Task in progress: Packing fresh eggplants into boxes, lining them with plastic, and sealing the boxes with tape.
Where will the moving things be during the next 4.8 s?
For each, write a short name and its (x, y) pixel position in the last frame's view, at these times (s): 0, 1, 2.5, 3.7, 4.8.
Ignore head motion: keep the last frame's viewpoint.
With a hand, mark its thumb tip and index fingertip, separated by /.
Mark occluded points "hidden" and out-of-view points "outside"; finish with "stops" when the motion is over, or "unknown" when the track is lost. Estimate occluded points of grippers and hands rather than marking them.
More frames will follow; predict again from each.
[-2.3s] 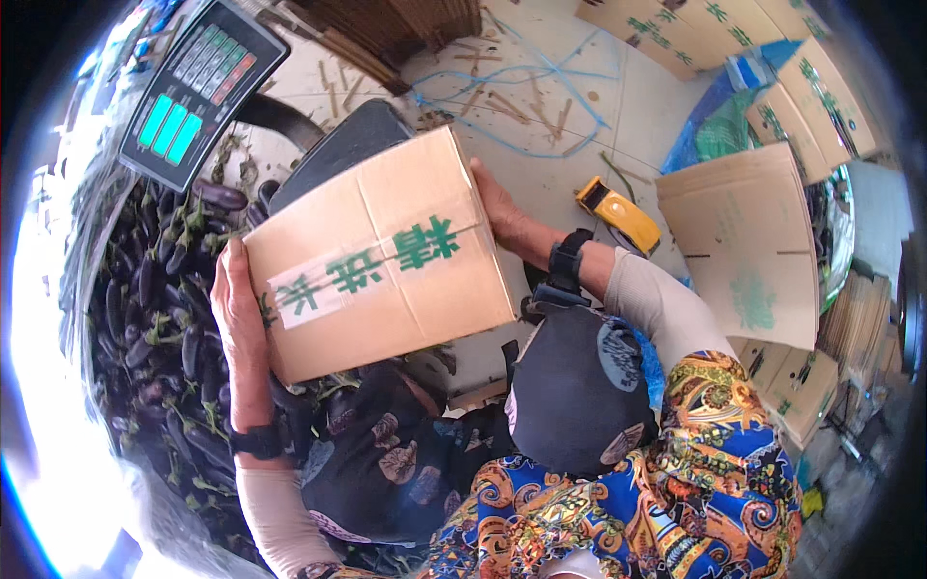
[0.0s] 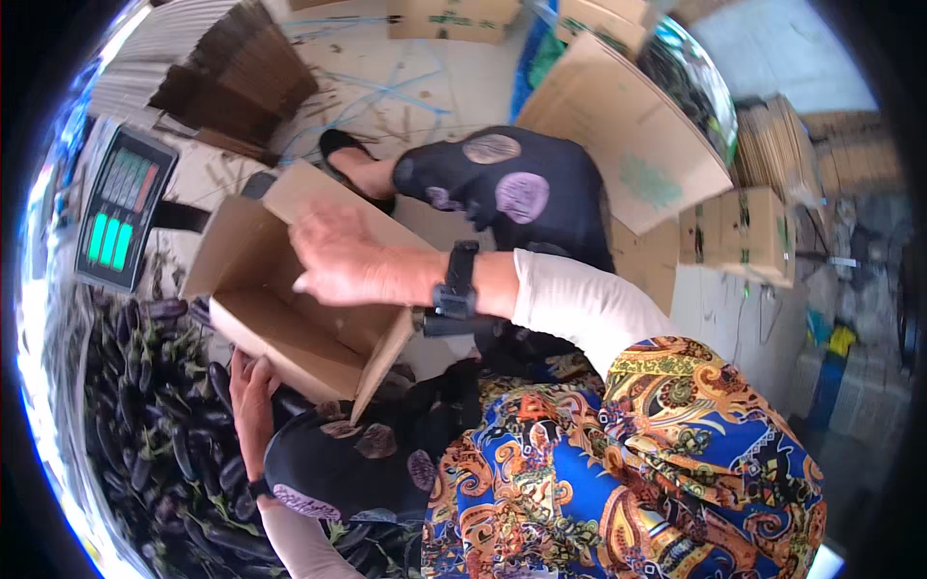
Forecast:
cardboard box: (304, 297) (211, 379) stops
blue plastic liner bag: hidden (533, 274) (67, 247) (241, 262) (338, 238)
left hand: (264, 351)/(254, 328) (147, 344)/(141, 318) unknown
right hand: (303, 275)/(305, 222) (557, 282)/(556, 267) (326, 240)/(295, 203) (234, 114)/(204, 152) (388, 202)/(340, 174)

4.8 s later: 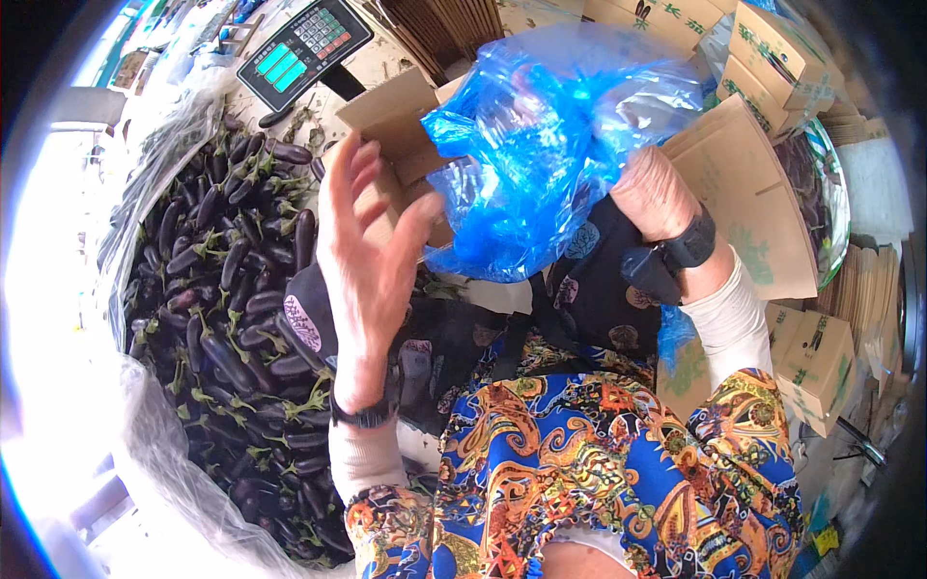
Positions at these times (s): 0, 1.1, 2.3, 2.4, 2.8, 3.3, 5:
blue plastic liner bag: (536, 152) (445, 338) (472, 233) (444, 232) (439, 194) (488, 215) (449, 171)
left hand: (445, 192)/(377, 139) (224, 511)/(244, 473) (346, 250)/(355, 260) (305, 213)/(312, 223) (278, 154)/(281, 161) (374, 223)/(377, 219) (349, 125)/(353, 126)
right hand: (584, 148)/(563, 109) (401, 138)/(404, 131) (567, 65)/(545, 62) (550, 64)/(533, 63) (503, 39)/(498, 35) (572, 98)/(567, 91) (471, 179)/(475, 168)

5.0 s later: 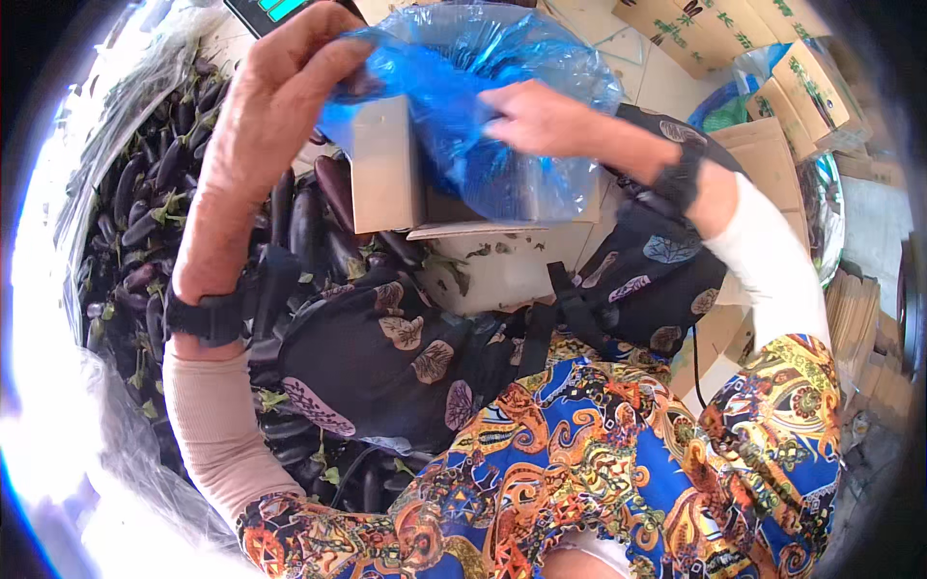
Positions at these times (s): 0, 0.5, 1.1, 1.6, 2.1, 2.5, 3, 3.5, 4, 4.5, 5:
cardboard box: (463, 152) (463, 152) (466, 144) (480, 188) (475, 160) stops
blue plastic liner bag: (478, 116) (468, 153) (471, 146) (495, 195) (541, 176) (528, 155) (470, 164) stops
thick dark eggplant: (306, 224) (306, 224) (306, 224) (306, 224) (306, 224) (318, 218) (273, 149) (479, 93) (306, 186) (236, 123) hidden
long-stemmed dark eggplant: hidden hidden (255, 321) (255, 321) (255, 321) (255, 321) (255, 321) (255, 321) (255, 321) (255, 321) (256, 293)
left hand: (361, 42)/(362, 46) (384, 283)/(390, 277) (400, 220)/(397, 220) (434, 288)/(438, 283) (347, 238)/(353, 232) (338, 244)/(300, 220) (228, 183)/(246, 127) (299, 138)/(335, 119) (258, 188)/(283, 169) (217, 170)/(208, 171) (298, 273)/(259, 272)
right hand: (488, 130)/(492, 118) (563, 267)/(547, 255) (513, 192)/(516, 185) (490, 173)/(477, 169) (511, 192)/(505, 185) (471, 151)/(460, 137) (283, 87)/(299, 92) (431, 21)/(422, 65) (425, 157)/(436, 168) (486, 242)/(497, 227) (489, 220)/(492, 204)

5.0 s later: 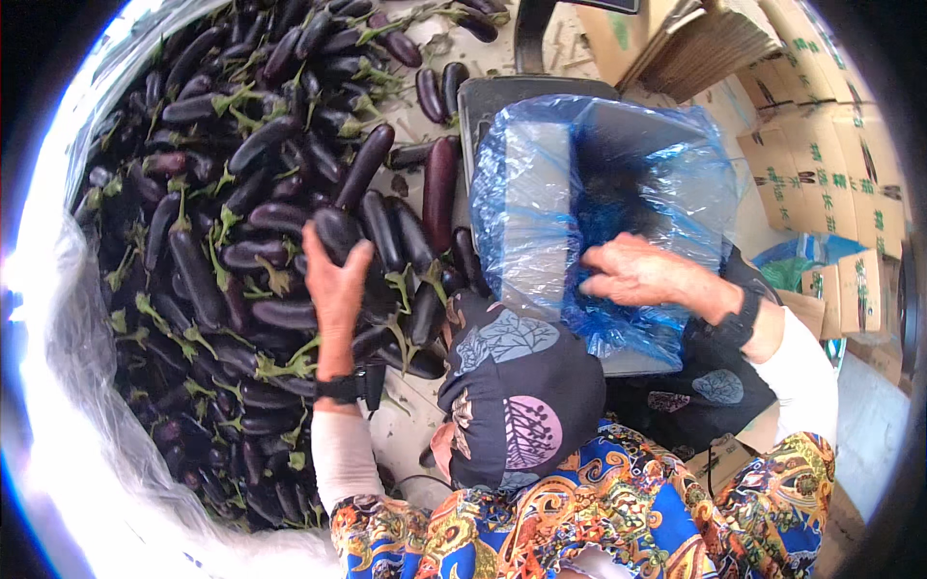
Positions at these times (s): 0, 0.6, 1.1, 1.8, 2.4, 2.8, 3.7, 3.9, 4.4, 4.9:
long-stemmed dark eggplant: (350, 253) (677, 142) (685, 133) (725, 189) (584, 104) (414, 141) (465, 39) stops
left hand: (363, 239)/(316, 217) (563, 43)/(602, 45) (665, 138)/(622, 34) (705, 177)/(679, 91) (588, 65)/(582, 53) (406, 122)/(414, 119) (433, 219)/(403, 189) (450, 210)/(418, 176) (444, 204)/(418, 171) (376, 187)/(353, 161)
right hand: (586, 284)/(587, 268) (680, 166)/(617, 148) (681, 181)/(631, 132) (742, 203)/(677, 190) (662, 214)/(629, 134) (576, 326)/(590, 295) (536, 315)/(555, 281) (550, 325)/(586, 298) (604, 286)/(603, 258) (604, 281)/(604, 257)

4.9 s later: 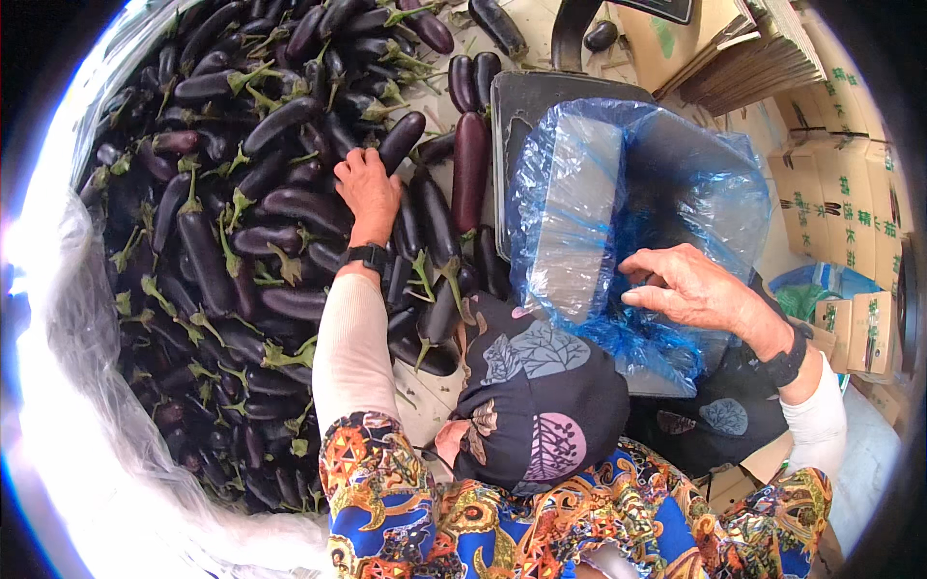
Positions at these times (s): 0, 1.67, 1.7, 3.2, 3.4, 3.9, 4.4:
cardboard box: (640, 232) (640, 232) (640, 232) (601, 228) (592, 230) (601, 224) (628, 236)
blue plastic liner bag: (640, 232) (640, 232) (640, 232) (614, 230) (605, 231) (606, 226) (625, 243)
dark purple eggplant: (395, 146) hidden hidden (561, 194) (561, 194) hidden hidden
dark purple eggplant: (435, 217) (431, 219) (431, 214) (629, 207) (609, 210) (640, 231) (640, 231)
left hand: (394, 175)/(371, 147) (479, 275)/(456, 231) (476, 275)/(456, 232) (609, 277)/(620, 225) (583, 277)/(577, 252) (525, 73)/(533, 60) (358, 249)/(347, 226)
right hand: (632, 296)/(632, 269) (569, 224)/(589, 213) (569, 229)/(591, 212) (696, 147)/(698, 151) (691, 146)/(694, 150) (725, 158)/(723, 143) (672, 247)/(658, 221)

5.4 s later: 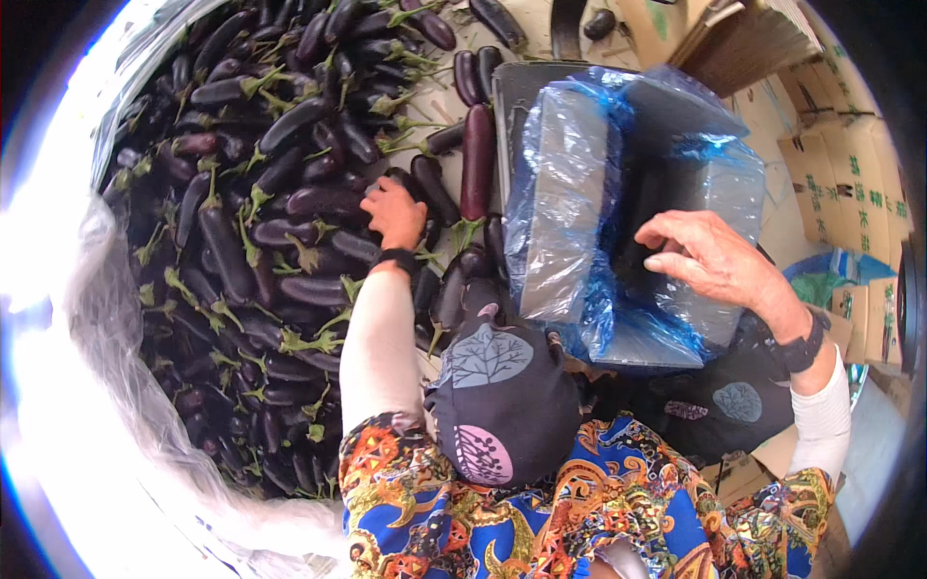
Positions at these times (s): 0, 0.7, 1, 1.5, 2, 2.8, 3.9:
dark purple eggplant: (403, 191) (716, 277) (652, 222) (634, 208) (630, 217) hidden hidden
dark purple eggplant: (458, 285) (458, 285) (458, 285) (458, 285) (467, 268) (754, 241) (655, 204)
left hand: (410, 207)/(380, 188) (688, 262)/(722, 85) (328, 198)/(327, 181) (408, 299)/(403, 272) (467, 279)/(450, 258) (633, 235)/(702, 156) (620, 195)/(616, 185)
right hand: (654, 257)/(649, 235) (771, 246)/(711, 222) (647, 182)/(640, 161) (605, 202)/(634, 167) (605, 207)/(629, 169) (647, 193)/(630, 188) (655, 234)/(653, 160)

